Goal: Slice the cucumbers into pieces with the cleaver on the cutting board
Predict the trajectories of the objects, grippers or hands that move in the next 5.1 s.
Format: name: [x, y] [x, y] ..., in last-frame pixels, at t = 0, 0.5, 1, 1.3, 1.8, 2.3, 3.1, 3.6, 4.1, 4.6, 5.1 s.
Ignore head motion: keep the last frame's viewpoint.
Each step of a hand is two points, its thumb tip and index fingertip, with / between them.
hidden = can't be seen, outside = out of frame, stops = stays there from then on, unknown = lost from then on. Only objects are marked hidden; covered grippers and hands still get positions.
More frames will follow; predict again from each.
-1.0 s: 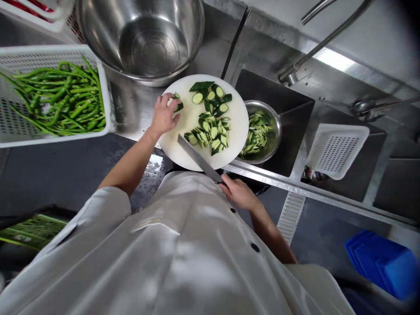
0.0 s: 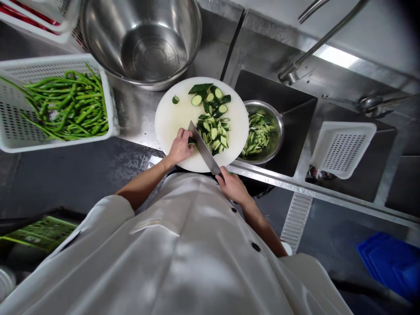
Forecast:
steel cleaver: [205, 150] [203, 148] [201, 147] [201, 147] [196, 145] [198, 145] [202, 151] [200, 148] [193, 143] stops
cucumber chunk: [198, 100] [198, 100] [198, 100] [198, 100] [198, 100] [198, 100] [176, 124] [186, 139] [184, 139] stops
left hand: [188, 144]/[191, 136] [187, 144]/[190, 141] [187, 141]/[191, 142] [187, 141]/[190, 142] [186, 141]/[188, 143] [184, 139]/[186, 142] [179, 129]/[178, 119] [181, 142]/[185, 139] [179, 142]/[185, 139] stops
right hand: [217, 176]/[218, 172] [216, 177]/[216, 173] [216, 174]/[216, 170] [215, 174]/[216, 169] [214, 173]/[214, 169] [215, 172]/[215, 167] [216, 178]/[216, 174] [215, 176]/[216, 173] [210, 172]/[211, 167] stops

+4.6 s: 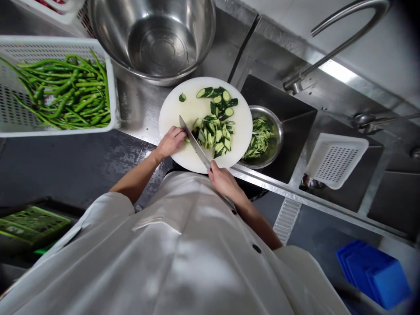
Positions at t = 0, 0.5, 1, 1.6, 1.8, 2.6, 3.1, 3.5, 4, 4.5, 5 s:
steel cleaver: [195, 144] [197, 146] [196, 145] [193, 161] [193, 163] [197, 149] [214, 145] [209, 150] [203, 145] [201, 145] [204, 148]
cucumber chunk: hidden hidden hidden hidden hidden [202, 93] [192, 140] stops
pile of cucumber slices: [215, 135] [215, 135] [215, 135] [215, 135] [215, 135] [215, 135] [224, 132] stops
left hand: [182, 140]/[187, 139] [181, 139]/[187, 140] [179, 136]/[183, 137] [213, 120]/[221, 119] [196, 118]/[205, 116] [199, 105]/[208, 95] [186, 146]/[195, 138] [189, 144]/[195, 141] [188, 144]/[195, 140] [188, 143]/[194, 141] [188, 141]/[193, 141]
right hand: [211, 174]/[212, 170] [210, 174]/[211, 170] [211, 174]/[211, 169] [211, 185]/[210, 182] [212, 186]/[211, 183] [210, 176]/[208, 172] [223, 174]/[223, 170] [222, 179]/[222, 175] [218, 175]/[219, 170] stops

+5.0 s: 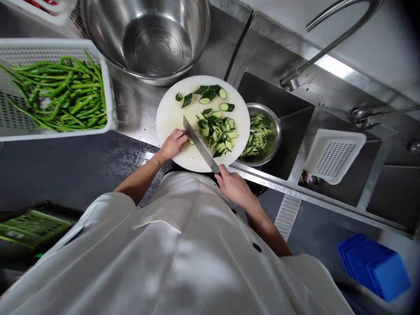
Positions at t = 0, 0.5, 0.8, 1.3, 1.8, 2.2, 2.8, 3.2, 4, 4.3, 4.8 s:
steel cleaver: [201, 146] [196, 143] [193, 139] [202, 149] [195, 135] [194, 155] [206, 148] [204, 149] [203, 147] [202, 147] [199, 146]
cucumber chunk: [187, 100] [187, 100] [187, 100] [187, 100] [187, 100] [188, 98] [186, 139] [189, 140] [192, 143] stops
left hand: [185, 140]/[190, 140] [185, 139]/[189, 140] [184, 140]/[189, 141] [184, 139]/[188, 141] [184, 139]/[188, 140] [194, 105]/[194, 100] [184, 142]/[184, 138] [188, 145]/[186, 143] [187, 143]/[192, 142] stops
right hand: [213, 173]/[214, 168] [212, 173]/[213, 168] [209, 169]/[210, 163] [218, 178]/[219, 175] [209, 165]/[210, 159] [213, 180]/[212, 178] [216, 177]/[216, 173] [216, 177]/[216, 174] [216, 175]/[216, 171] [215, 174]/[215, 170] [213, 174]/[213, 169]

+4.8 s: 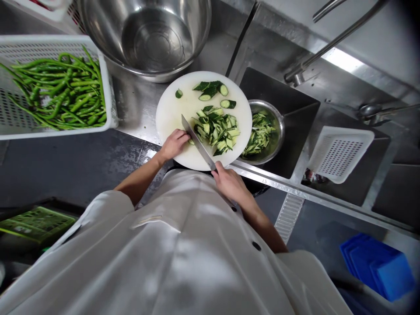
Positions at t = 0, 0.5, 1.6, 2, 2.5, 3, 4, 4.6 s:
steel cleaver: [199, 144] [194, 141] [194, 158] [199, 153] [201, 148] [201, 144] [195, 138] [195, 140]
cucumber chunk: hidden hidden hidden hidden [174, 92] [186, 139] stops
left hand: [185, 140]/[190, 140] [185, 139]/[190, 141] [214, 96]/[211, 87] [212, 90]/[207, 80] [186, 91]/[181, 82] [184, 136]/[186, 131] [184, 139]/[190, 137] [183, 138]/[189, 139]
right hand: [213, 173]/[213, 168] [211, 173]/[212, 167] [213, 182]/[211, 179] [214, 179]/[213, 175] [214, 176]/[213, 172] [213, 171]/[213, 166] stops

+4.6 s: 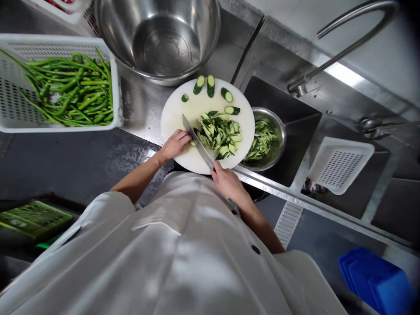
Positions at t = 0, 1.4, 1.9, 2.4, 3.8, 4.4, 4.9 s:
steel cleaver: [198, 143] [197, 163] [201, 147] [204, 147] [199, 148] [197, 146] [190, 140]
cucumber chunk: [199, 84] [200, 82] [196, 81] [187, 140] stops
cucumber chunk: [211, 86] [211, 86] [213, 77] [216, 81] stops
left hand: [187, 141]/[192, 141] [198, 91]/[198, 81] [195, 89]/[197, 73] [182, 139]/[182, 136] [184, 144]/[190, 144] stops
right hand: [212, 173]/[213, 168] [218, 187]/[217, 186] [211, 175]/[210, 172] [215, 175]/[215, 172] [212, 175]/[213, 170] [210, 174]/[211, 169] [205, 169]/[207, 163]

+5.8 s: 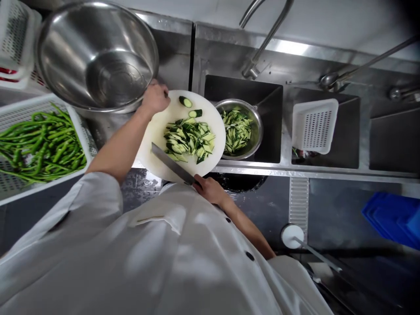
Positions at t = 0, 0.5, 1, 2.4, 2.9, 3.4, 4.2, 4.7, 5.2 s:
steel cleaver: [174, 164] [180, 157] [173, 160] [172, 159] [182, 159] [172, 166] [185, 155] [175, 156] [179, 159]
cucumber chunk: [165, 93] [165, 157] [167, 158] [165, 158] hidden hidden hidden hidden hidden
cucumber chunk: [186, 101] [186, 101] [186, 101] [186, 101] [186, 101] [178, 122] [166, 155] [170, 157] [171, 157]
left hand: [171, 96]/[168, 95] [170, 160]/[165, 151] [164, 160]/[168, 156] [162, 160]/[168, 159] [145, 140]/[148, 137] unknown
right hand: [194, 185]/[195, 183] [198, 180]/[199, 175] [196, 183]/[197, 178] [192, 180]/[193, 174] [204, 183]/[205, 181] [190, 184]/[189, 182] [204, 178]/[204, 173] [199, 181]/[199, 175] [199, 181]/[199, 175]

